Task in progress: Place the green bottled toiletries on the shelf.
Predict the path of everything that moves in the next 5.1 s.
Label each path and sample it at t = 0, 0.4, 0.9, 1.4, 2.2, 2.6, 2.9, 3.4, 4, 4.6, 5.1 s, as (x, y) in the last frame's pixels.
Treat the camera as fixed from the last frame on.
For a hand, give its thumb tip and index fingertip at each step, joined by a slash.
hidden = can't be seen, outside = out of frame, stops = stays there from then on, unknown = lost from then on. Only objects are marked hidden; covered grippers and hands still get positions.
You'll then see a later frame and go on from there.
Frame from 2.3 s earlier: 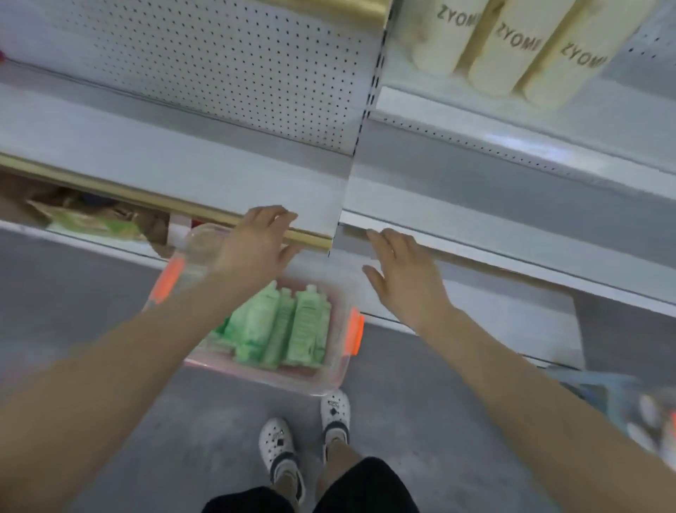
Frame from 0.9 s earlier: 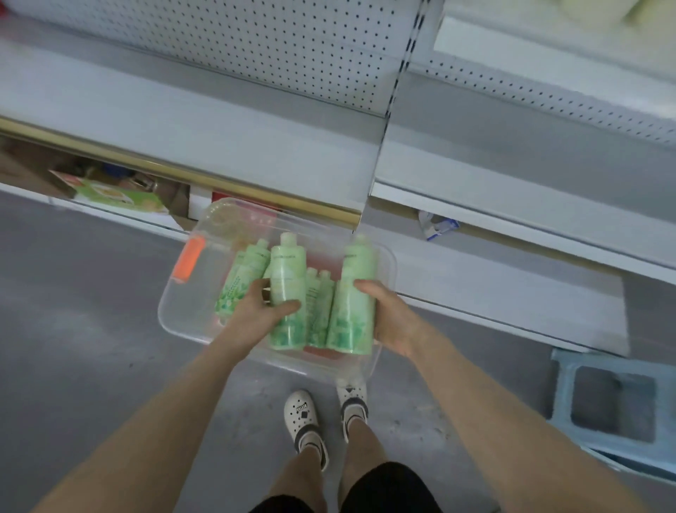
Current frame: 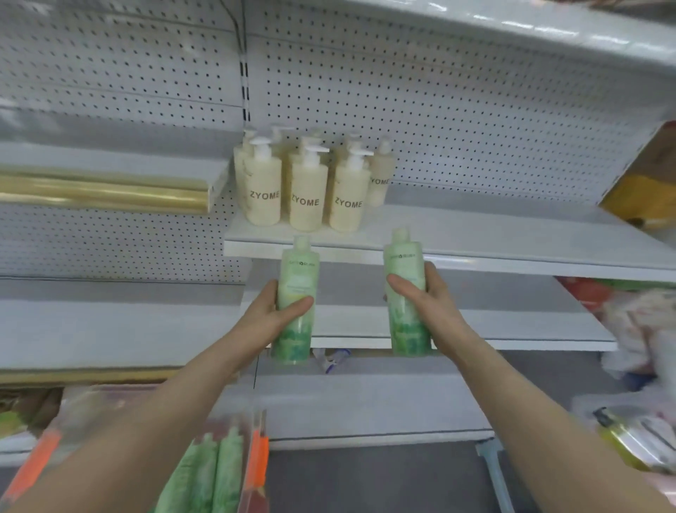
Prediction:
green toiletry bottle: (297, 301) (397, 226) (420, 197) (424, 196) (414, 195) stops
green toiletry bottle: (407, 294) (468, 199) (460, 194) (434, 179) (432, 176) stops
green toiletry bottle: hidden hidden hidden hidden hidden hidden hidden (175, 486) (175, 486) (182, 478) (206, 456)
left hand: (312, 299)/(302, 288) (410, 231)/(391, 214) (430, 206)/(414, 183) (438, 203)/(413, 180) (424, 208)/(409, 188) (404, 210)/(395, 185) (370, 215)/(372, 181) (196, 345)/(196, 312) (99, 506)/(92, 481) (107, 495)/(92, 472) (118, 481)/(104, 483)
right hand: (389, 279)/(400, 273) (456, 197)/(466, 181) (451, 194)/(461, 174) (425, 182)/(437, 153) (430, 178)/(440, 150) (452, 184)/(453, 160) (421, 208)/(423, 184) (288, 337)/(292, 309) (177, 470)/(195, 444) (172, 482)/(196, 456) (195, 441)/(205, 438)

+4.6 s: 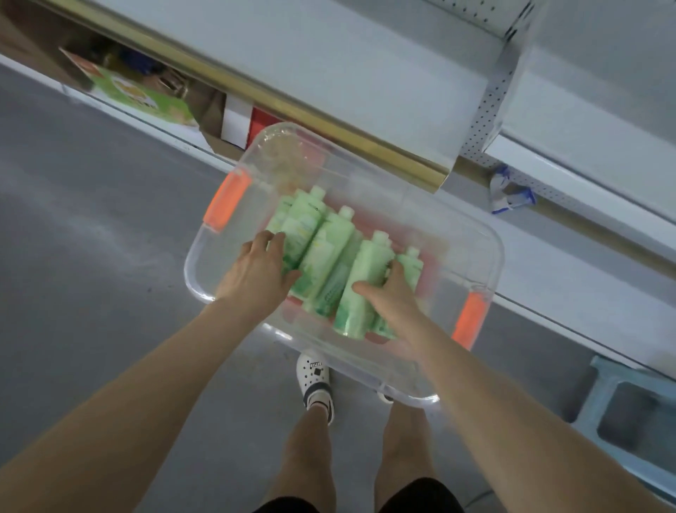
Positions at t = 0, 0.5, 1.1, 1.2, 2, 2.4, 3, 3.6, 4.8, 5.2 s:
green toiletry bottle: (301, 225) (298, 244) (484, 272) (569, 282) hidden hidden hidden hidden hidden hidden
green toiletry bottle: (364, 285) (412, 292) (659, 377) outside hidden hidden hidden hidden hidden hidden
left hand: (297, 269)/(280, 234) (304, 256)/(287, 247) (510, 340)/(485, 263) (601, 371)/(575, 273) unknown
right hand: (355, 284)/(378, 265) (407, 270)/(407, 262) outside/(663, 330) outside unknown

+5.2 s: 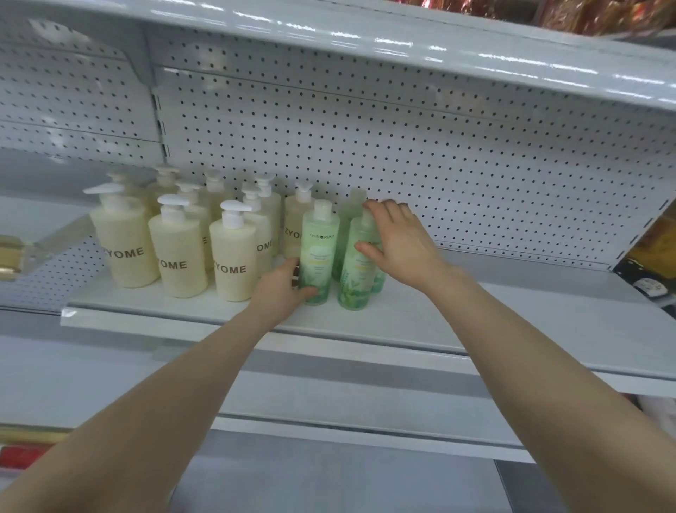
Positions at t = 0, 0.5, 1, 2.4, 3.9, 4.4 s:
left hand: (319, 290)/(305, 264) (274, 291)/(277, 252) (82, 373)/(96, 313) outside outside outside
right hand: (360, 243)/(368, 204) (351, 250)/(360, 206) (170, 356)/(202, 303) outside outside outside/(24, 490)

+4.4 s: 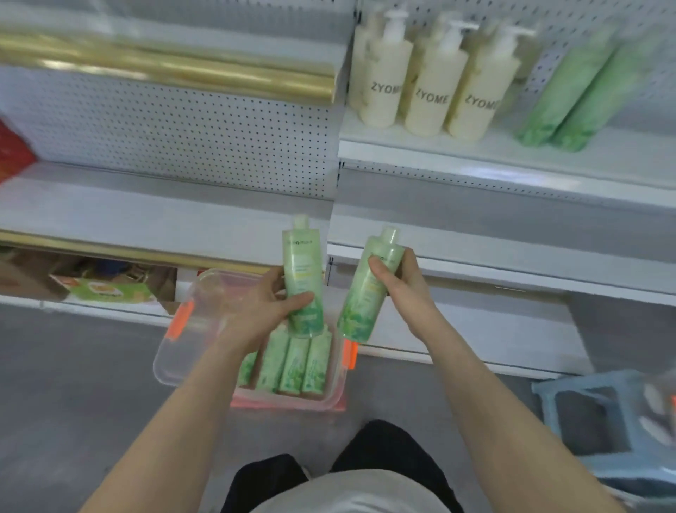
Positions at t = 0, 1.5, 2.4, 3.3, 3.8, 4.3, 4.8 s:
green toiletry bottle: (565, 91) (565, 91) (565, 91) (554, 94) (549, 95) (555, 92) (563, 91)
green toiletry bottle: (303, 277) (593, 117) (623, 118) (658, 108) (645, 99) stops
green toiletry bottle: (371, 286) (672, 103) outside outside hidden hidden hidden
left hand: (311, 297)/(299, 273) (616, 137)/(588, 102) (646, 136)/(618, 100) (555, 125)/(518, 96) (551, 125)/(532, 106) (553, 125)/(533, 108) (563, 101)/(563, 61)
right hand: (369, 258)/(380, 256) (667, 87)/outside outside (667, 91)/outside (655, 81)/outside (663, 81)/outside (652, 89)/outside

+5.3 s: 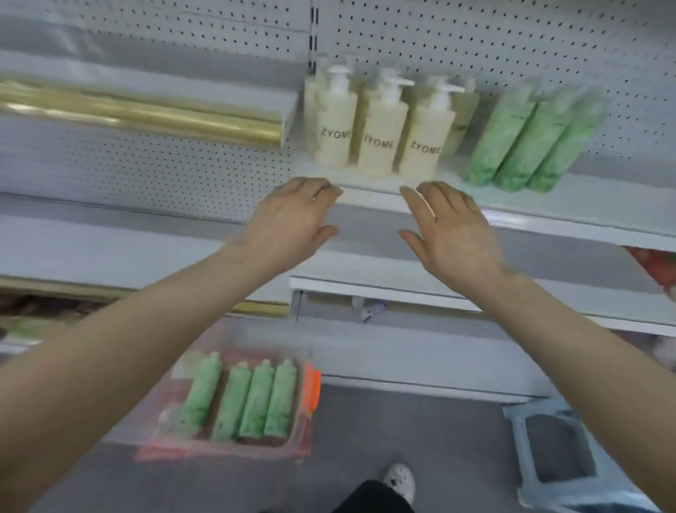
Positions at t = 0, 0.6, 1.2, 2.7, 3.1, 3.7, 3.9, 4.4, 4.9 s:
green toiletry bottle: (200, 395) (200, 395) (205, 381) (187, 364) (249, 316) (450, 230) (499, 202) (530, 139) (517, 132)
green toiletry bottle: (231, 402) (231, 402) (231, 402) (249, 357) (310, 320) (536, 246) (596, 212) (617, 153) (595, 152)
left hand: (333, 231)/(333, 190) (193, 379)/(185, 359) (209, 397)/(192, 382) (198, 376)/(178, 357) (261, 334)/(241, 301) (454, 248)/(437, 209) (504, 221)/(481, 183) (529, 166)/(506, 128) (516, 160)/(496, 128)
right hand: (407, 226)/(415, 188) (257, 373)/(263, 354) (244, 386)/(255, 374) (242, 351)/(260, 334) (304, 317)/(324, 298) (534, 237)/(582, 191) (592, 204)/(642, 158) (609, 152)/(657, 109) (582, 153)/(620, 111)

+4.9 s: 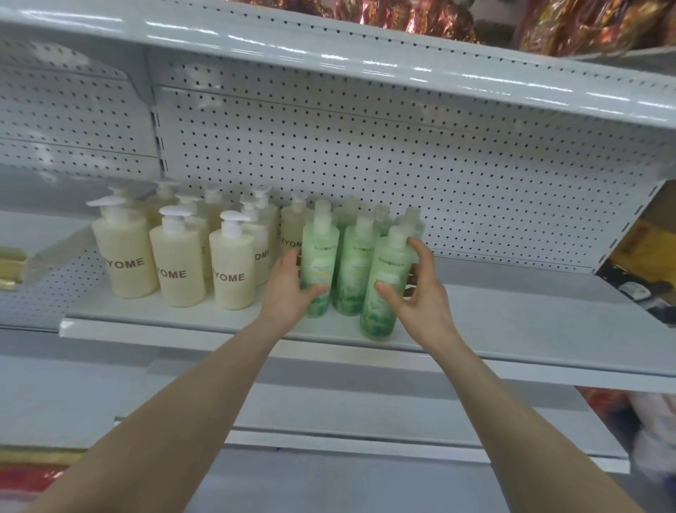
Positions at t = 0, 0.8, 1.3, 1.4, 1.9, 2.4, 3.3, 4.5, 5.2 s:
green toiletry bottle: (355, 264) (355, 264) (368, 272) (367, 274) (364, 282) (346, 269) hidden hidden hidden
green toiletry bottle: (319, 258) (321, 250) (320, 243) (320, 243) (320, 243) (320, 243) hidden hidden hidden
green toiletry bottle: (387, 283) (424, 290) (428, 274) (427, 268) (430, 265) (411, 280) hidden hidden hidden
left hand: (329, 286)/(307, 252) (339, 289)/(334, 254) (365, 281)/(378, 241) (357, 278)/(373, 241) (349, 284)/(371, 249) (322, 292)/(332, 244) outside outside outside
right hand: (376, 283)/(405, 240) (412, 291)/(444, 249) (427, 273)/(450, 234) (424, 270)/(447, 232) (434, 267)/(456, 229) (403, 286)/(409, 240) outside/(17, 472) outside outside

